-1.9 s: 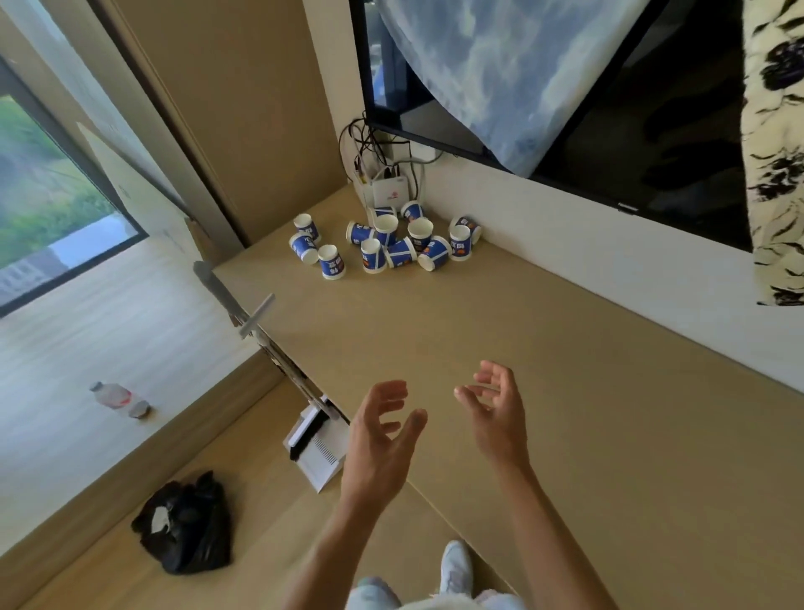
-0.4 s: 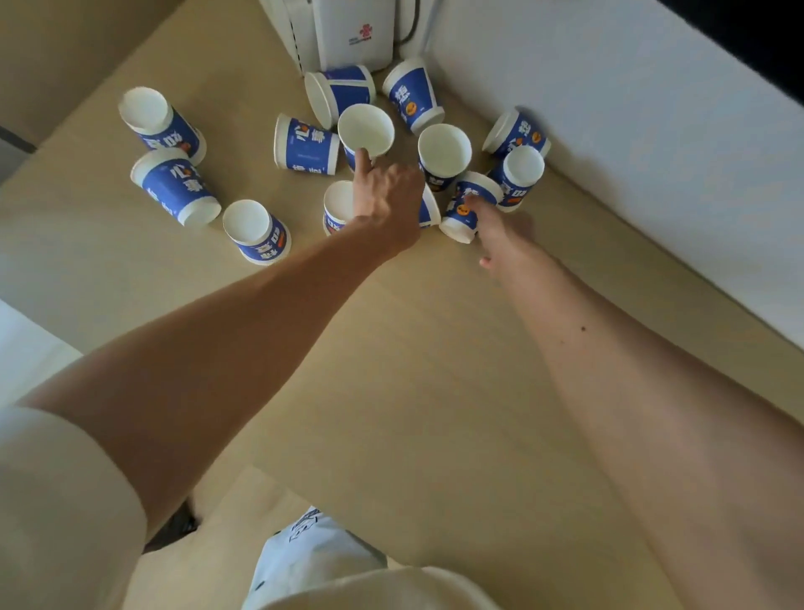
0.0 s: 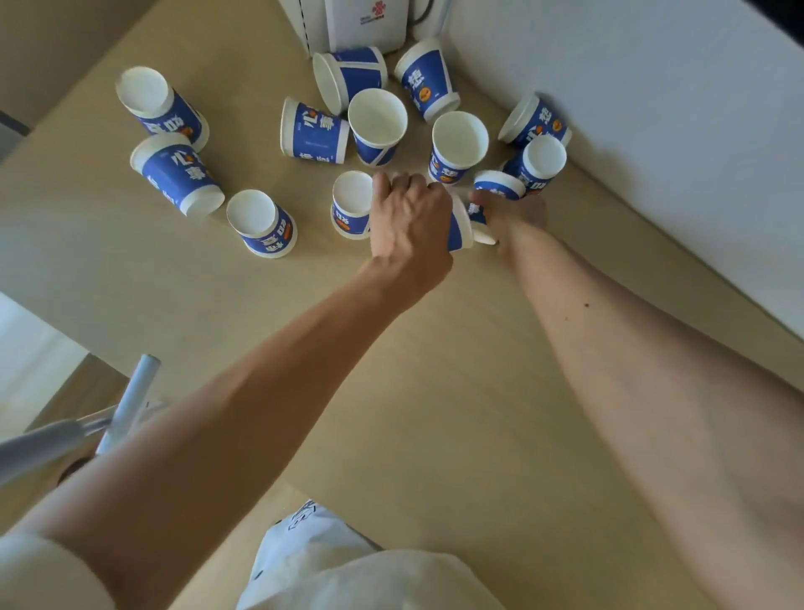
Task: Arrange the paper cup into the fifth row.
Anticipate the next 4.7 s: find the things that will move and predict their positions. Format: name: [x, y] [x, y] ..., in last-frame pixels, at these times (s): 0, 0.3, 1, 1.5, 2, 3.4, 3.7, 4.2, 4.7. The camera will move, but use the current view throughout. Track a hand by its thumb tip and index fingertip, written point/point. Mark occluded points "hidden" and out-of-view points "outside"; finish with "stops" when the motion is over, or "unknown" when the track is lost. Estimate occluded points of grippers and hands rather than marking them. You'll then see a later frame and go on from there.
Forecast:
blue and white paper cup: [455, 221] [448, 267] outside outside outside outside outside outside outside
blue and white paper cup: [492, 201] [536, 274] outside outside outside outside outside outside outside
left hand: [437, 247]/[431, 209] [463, 298]/[429, 255] outside/[754, 582] outside outside outside outside outside outside
right hand: [469, 191]/[506, 199] [511, 269]/[531, 267] outside outside outside outside outside outside outside

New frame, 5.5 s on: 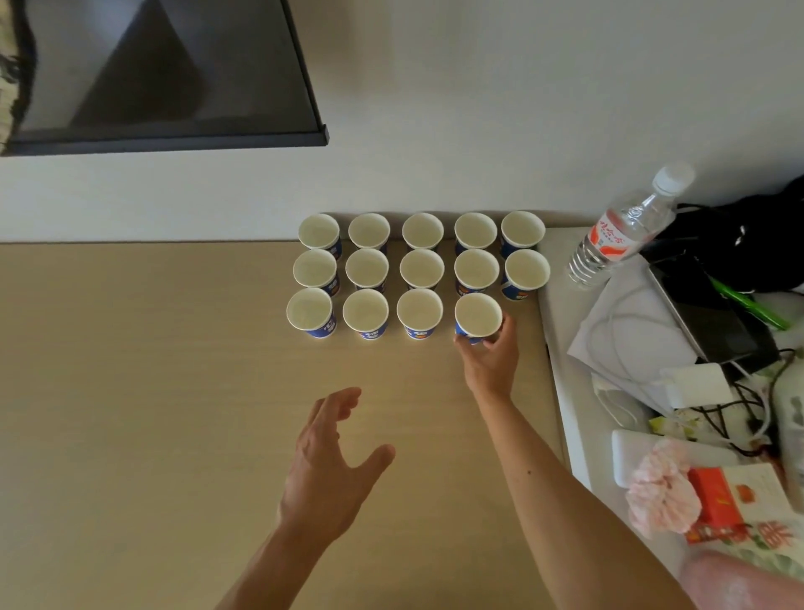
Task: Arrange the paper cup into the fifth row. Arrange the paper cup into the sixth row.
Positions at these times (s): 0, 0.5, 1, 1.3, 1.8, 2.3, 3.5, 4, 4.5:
left hand: [390, 448]/[362, 391] [391, 456]/[366, 406] [331, 468]/[296, 427] [197, 496]/[155, 459] outside outside outside outside outside
right hand: [455, 336]/[484, 316] [453, 335]/[487, 311] [449, 395]/[480, 373] [315, 414]/[336, 382] outside outside outside outside outside

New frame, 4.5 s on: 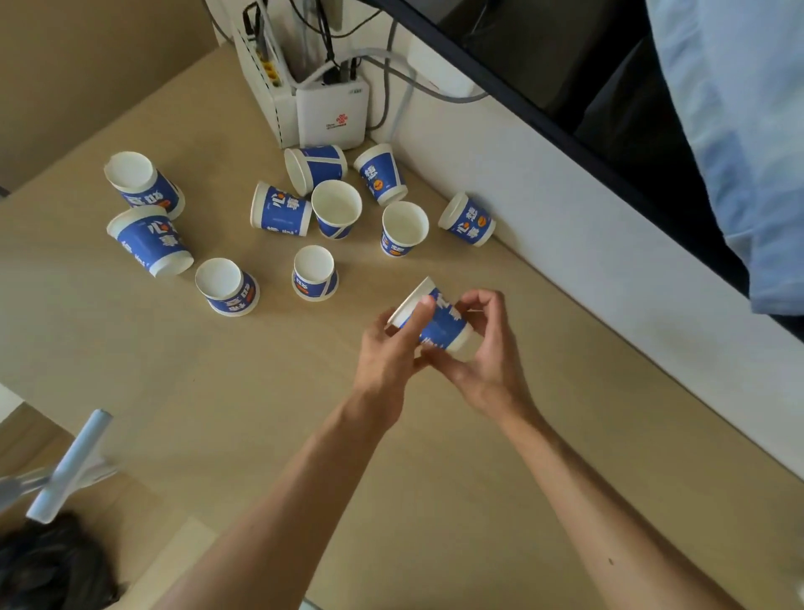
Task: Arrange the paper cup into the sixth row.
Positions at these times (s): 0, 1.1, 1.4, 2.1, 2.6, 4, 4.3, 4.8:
blue and white paper cup: [431, 318] [364, 362] [451, 407] outside outside outside outside outside
blue and white paper cup: [467, 219] [492, 290] [582, 377] outside outside outside outside outside
left hand: [434, 304]/[436, 311] [390, 366]/[365, 341] [476, 418]/[458, 389] outside outside outside outside outside
right hand: [419, 353]/[457, 306] [473, 307]/[506, 292] [543, 387]/[585, 373] outside outside outside outside outside

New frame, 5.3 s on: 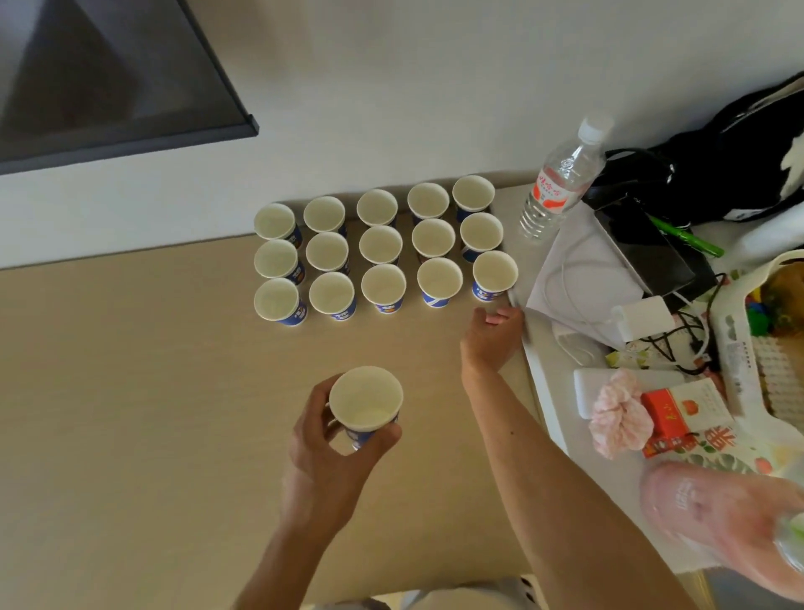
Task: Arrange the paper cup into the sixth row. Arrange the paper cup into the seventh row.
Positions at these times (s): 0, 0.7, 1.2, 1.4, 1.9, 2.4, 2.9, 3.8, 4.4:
blue and white paper cup: [366, 404] [282, 372] [288, 351] [286, 346] stops
left hand: [399, 434]/[360, 382] [301, 408]/[241, 373] [274, 424]/[231, 400] [268, 424]/[225, 400] [251, 435]/[210, 413] [23, 547]/outside outside outside outside
right hand: [481, 311]/[494, 312] [274, 406]/[284, 359] [282, 374]/[298, 340] [280, 370]/[297, 338] [294, 395]/[320, 358] [150, 445]/[176, 393] outside outside outside

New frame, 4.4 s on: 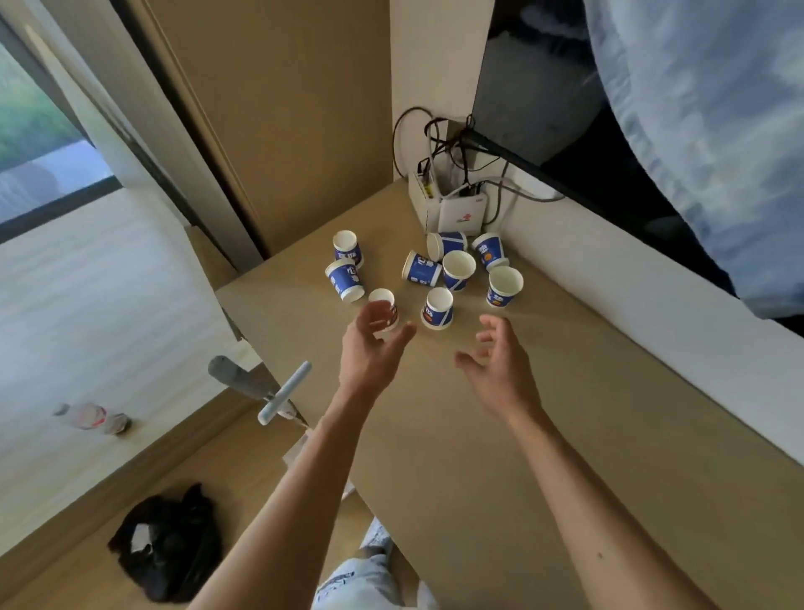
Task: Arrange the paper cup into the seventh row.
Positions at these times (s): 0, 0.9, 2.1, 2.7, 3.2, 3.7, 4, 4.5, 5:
blue and white paper cup: [383, 306] [395, 311] [588, 414] outside outside outside outside outside outside
blue and white paper cup: [437, 308] [438, 317] [659, 464] outside outside outside outside outside outside
left hand: [413, 322]/[392, 308] [398, 318]/[388, 294] [587, 452]/[595, 405] outside outside outside outside outside outside
right hand: [455, 356]/[480, 322] [438, 323]/[447, 297] [624, 481]/[660, 445] outside outside outside outside outside outside

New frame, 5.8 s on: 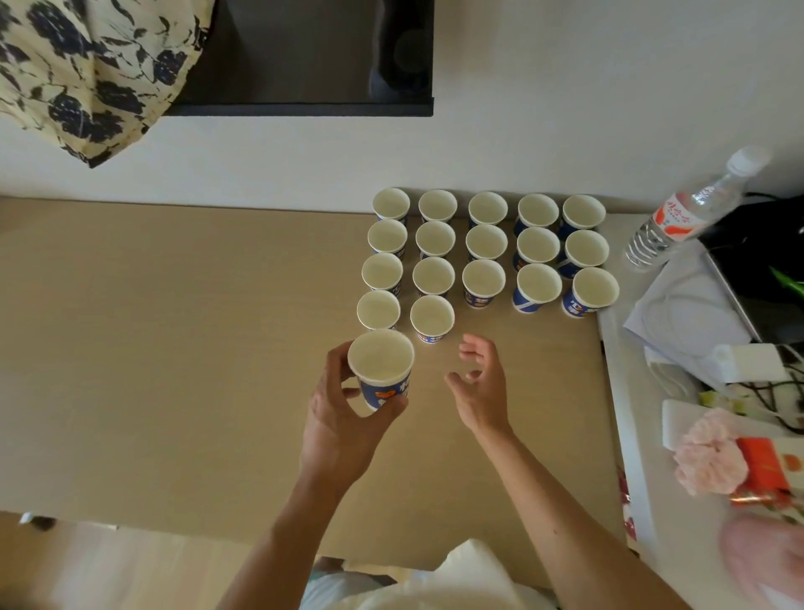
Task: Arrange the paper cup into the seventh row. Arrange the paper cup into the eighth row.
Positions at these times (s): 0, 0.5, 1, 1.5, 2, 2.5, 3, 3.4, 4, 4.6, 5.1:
blue and white paper cup: [382, 366] [461, 350] [483, 333] [484, 321] [487, 318] [487, 318] [487, 318] hidden hidden hidden hidden
left hand: [404, 398]/[370, 348] [469, 387]/[454, 334] [431, 397]/[404, 354] [408, 395]/[383, 360] [387, 395]/[359, 364] [168, 446]/[148, 416] outside outside outside outside outside
right hand: [446, 377]/[461, 338] [452, 390]/[471, 330] [467, 356]/[493, 332] [468, 342]/[494, 317] [473, 382]/[506, 360] [281, 390]/[305, 359] outside outside outside outside outside

